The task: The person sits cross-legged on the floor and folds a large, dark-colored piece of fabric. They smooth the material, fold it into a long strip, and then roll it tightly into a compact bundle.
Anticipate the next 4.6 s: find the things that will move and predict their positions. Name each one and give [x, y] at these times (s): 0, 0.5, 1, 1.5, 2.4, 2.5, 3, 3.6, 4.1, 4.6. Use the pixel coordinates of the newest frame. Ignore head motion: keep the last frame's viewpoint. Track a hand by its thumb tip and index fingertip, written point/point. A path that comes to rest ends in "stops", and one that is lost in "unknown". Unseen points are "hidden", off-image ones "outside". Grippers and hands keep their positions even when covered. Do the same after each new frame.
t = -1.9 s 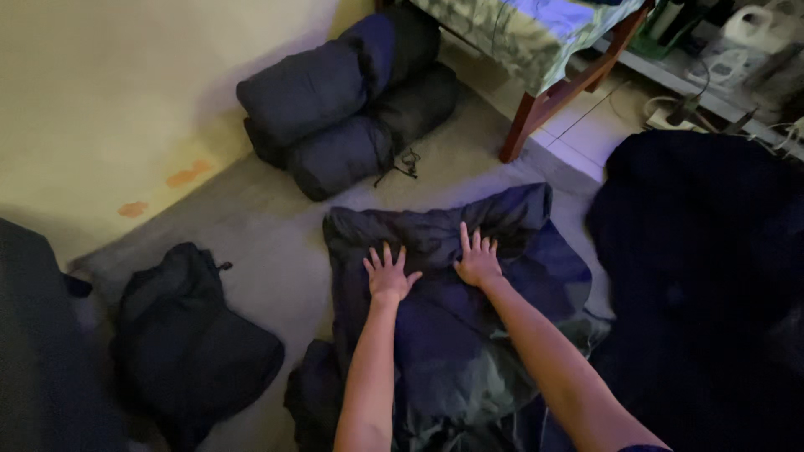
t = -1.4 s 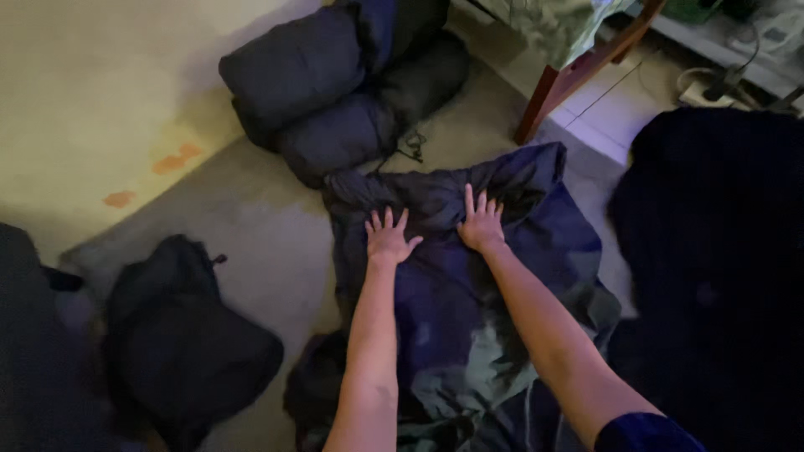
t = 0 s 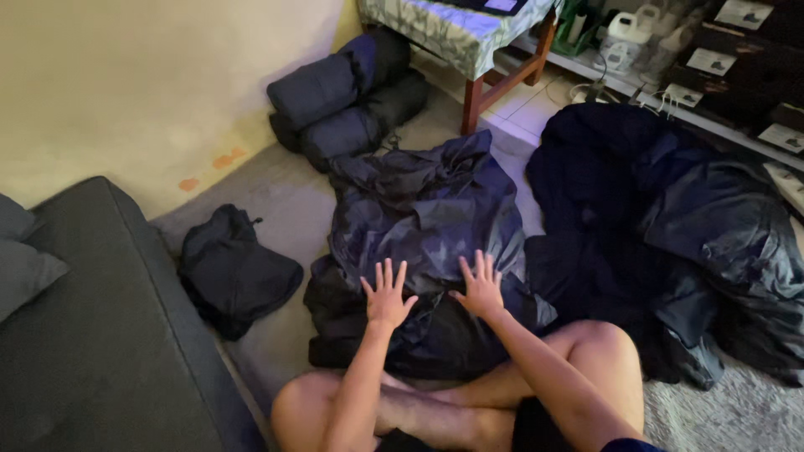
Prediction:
large dark grey shiny fabric: [425, 257] [422, 256] [411, 246] [412, 252] [420, 253] [419, 256] [420, 253] [419, 250] stops
left hand: [421, 302]/[408, 263] [396, 261]/[386, 245] [384, 230]/[383, 213] [400, 218]/[391, 212] [477, 327]/[474, 308] [446, 295]/[446, 286] [404, 285]/[388, 280] [370, 267]/[363, 257] [362, 270]/[358, 267] [364, 287]/[353, 260]
right hand: [446, 298]/[457, 257] [431, 262]/[443, 234] [426, 223]/[432, 206] [425, 213]/[434, 202] [442, 287]/[458, 256] [470, 254]/[501, 244] [454, 275]/[463, 264] [429, 259]/[434, 263] [470, 250]/[460, 239] [479, 274]/[473, 244]

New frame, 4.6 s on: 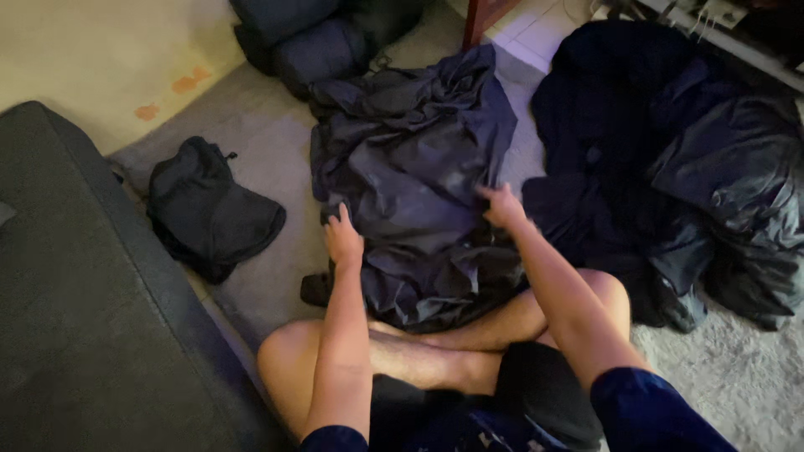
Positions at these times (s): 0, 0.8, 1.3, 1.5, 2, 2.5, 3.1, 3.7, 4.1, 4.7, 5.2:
large dark grey shiny fabric: [415, 188] [420, 188] [424, 193] [424, 194] [423, 184] [428, 188] [422, 185] [423, 173] [426, 174] [431, 181] [429, 175]
left hand: [353, 233]/[341, 204] [393, 242]/[379, 224] [419, 257]/[393, 218] [418, 249]/[395, 209] [414, 192]/[393, 164] [423, 237]/[396, 217] [441, 252]/[425, 227] [426, 239]/[424, 209] [403, 276]/[404, 259] [393, 283]/[405, 271] [390, 282]/[381, 274]
right hand: [477, 219]/[471, 187] [457, 252]/[468, 225] [428, 251]/[445, 211] [426, 239]/[445, 202] [421, 181]/[435, 152] [423, 215]/[433, 195] [426, 189]/[430, 174] [425, 295]/[415, 283] [427, 286]/[425, 256] [477, 287]/[483, 278] [495, 283]/[491, 275]

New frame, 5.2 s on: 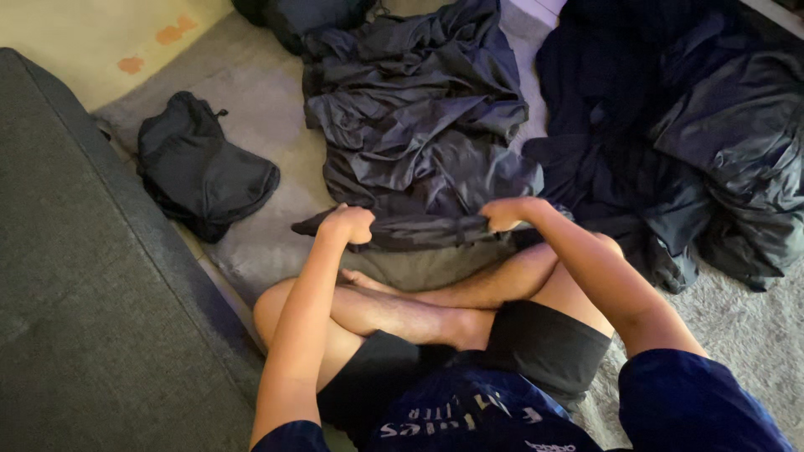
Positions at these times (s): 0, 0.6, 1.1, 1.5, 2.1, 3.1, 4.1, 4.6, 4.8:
large dark grey shiny fabric: [421, 132] [420, 141] [424, 138] [422, 149] [421, 149] [415, 135] [416, 119] stops
left hand: [380, 241]/[371, 234] [398, 245]/[392, 224] [396, 246]/[393, 238] [400, 239]/[392, 219] [391, 234]/[384, 222] [348, 155]/[336, 153] [328, 181]/[325, 172] [333, 174]/[330, 172] [341, 179]/[330, 179]
right hand: [484, 243]/[481, 237] [478, 237]/[474, 220] [479, 229]/[459, 205] [476, 239]/[461, 213] [477, 240]/[460, 210] [320, 163]/[312, 153] [318, 76]/[334, 57] [328, 159]/[304, 157] [329, 158]/[322, 161]

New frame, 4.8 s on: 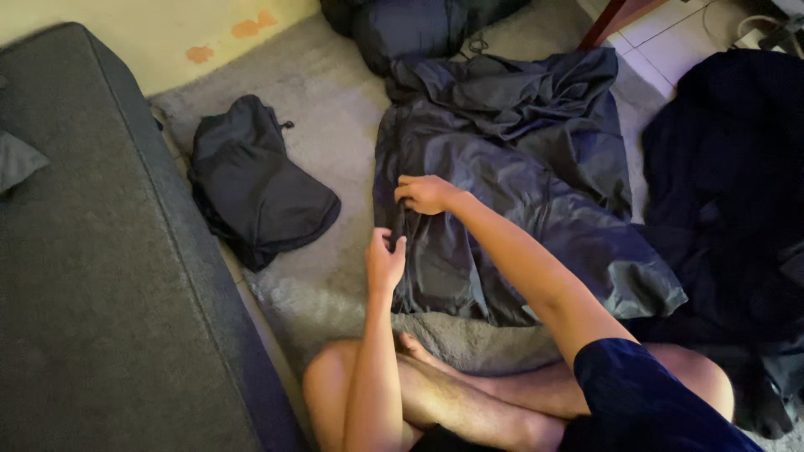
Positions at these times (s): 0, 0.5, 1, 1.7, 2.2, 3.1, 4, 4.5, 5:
large dark grey shiny fabric: [510, 188] [507, 191] [505, 204] [505, 208] [509, 200] [511, 202] [507, 200] [511, 195] [518, 198]
left hand: [407, 239]/[393, 234] [430, 285]/[405, 264] [438, 300]/[408, 282] [460, 345]/[447, 317] [446, 303]/[449, 290] [446, 297]/[437, 277] [432, 295]/[410, 272] [412, 274]/[398, 248] [422, 180]/[404, 157]
right hand: [397, 211]/[387, 212] [408, 183]/[402, 180] [405, 253]/[410, 244] [456, 299]/[460, 277] [469, 285]/[500, 260] [452, 250]/[472, 228] [412, 251]/[410, 231] [416, 145]/[424, 129] [411, 146]/[412, 133]

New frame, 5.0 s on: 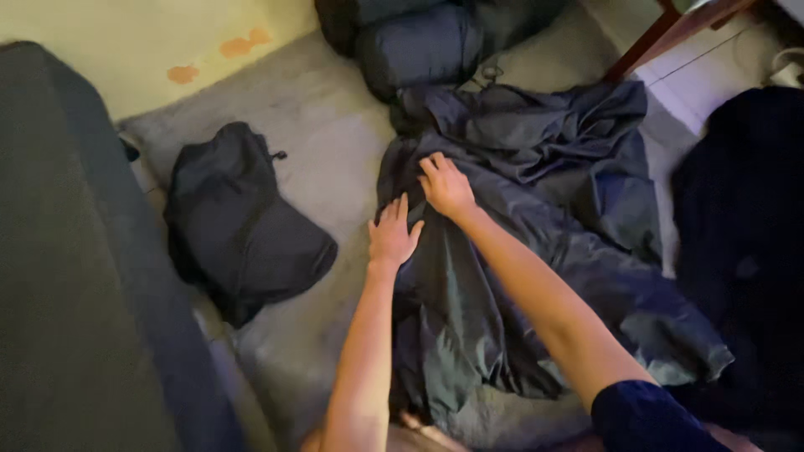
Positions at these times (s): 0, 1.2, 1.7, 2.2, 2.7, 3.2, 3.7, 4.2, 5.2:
large dark grey shiny fabric: [534, 245] [530, 247] [528, 241] [515, 217] [508, 236] [507, 241] [514, 244] [513, 259] [522, 268]
left hand: [428, 220]/[408, 193] [421, 241]/[404, 246] [412, 224]/[386, 223] [408, 229]/[393, 234] [392, 232]/[386, 229] [400, 254]/[378, 244] [407, 281]/[372, 283] [394, 305]/[380, 295] [406, 312]/[376, 278]
right hand: [417, 182]/[417, 167] [382, 185]/[381, 171] [378, 174]/[373, 160] [384, 139]/[388, 112] [388, 285]/[390, 247] [430, 281]/[425, 259] [430, 294]/[436, 271] [431, 333]/[438, 331] [439, 420]/[440, 384]

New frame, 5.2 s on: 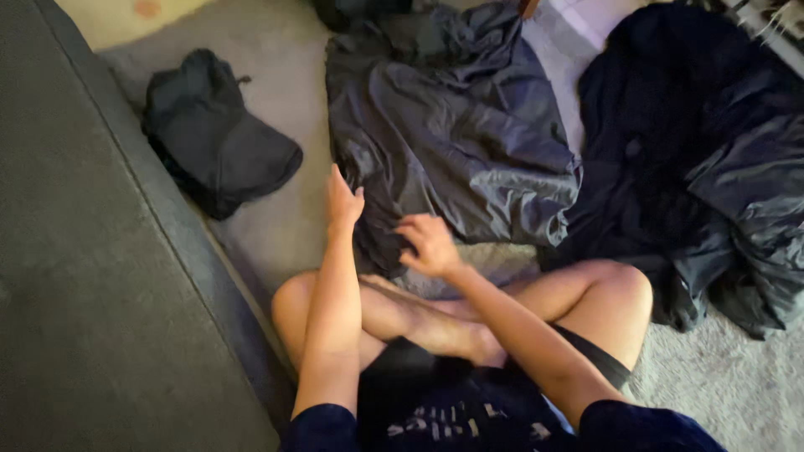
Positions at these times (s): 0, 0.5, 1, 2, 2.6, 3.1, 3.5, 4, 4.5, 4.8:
large dark grey shiny fabric: [450, 136] [453, 139] [464, 139] [472, 148] [464, 142] [460, 139] [463, 129] [466, 137] [455, 140] [452, 138]
left hand: [362, 190]/[335, 164] [419, 247]/[414, 249] [389, 258]/[376, 254] [433, 232]/[395, 252] [363, 178]/[348, 131] [362, 154]/[353, 100] [396, 235]/[358, 219] [360, 234]/[342, 199] [385, 257]/[411, 220] [369, 248]/[383, 224]
right hand: [391, 257]/[391, 233] [460, 234]/[442, 212] [469, 235]/[455, 230] [444, 281]/[450, 262] [388, 279]/[370, 239] [357, 257]/[348, 213] [422, 274]/[418, 232] [432, 245]/[413, 232] [473, 253]/[445, 229] [485, 250]/[456, 229]

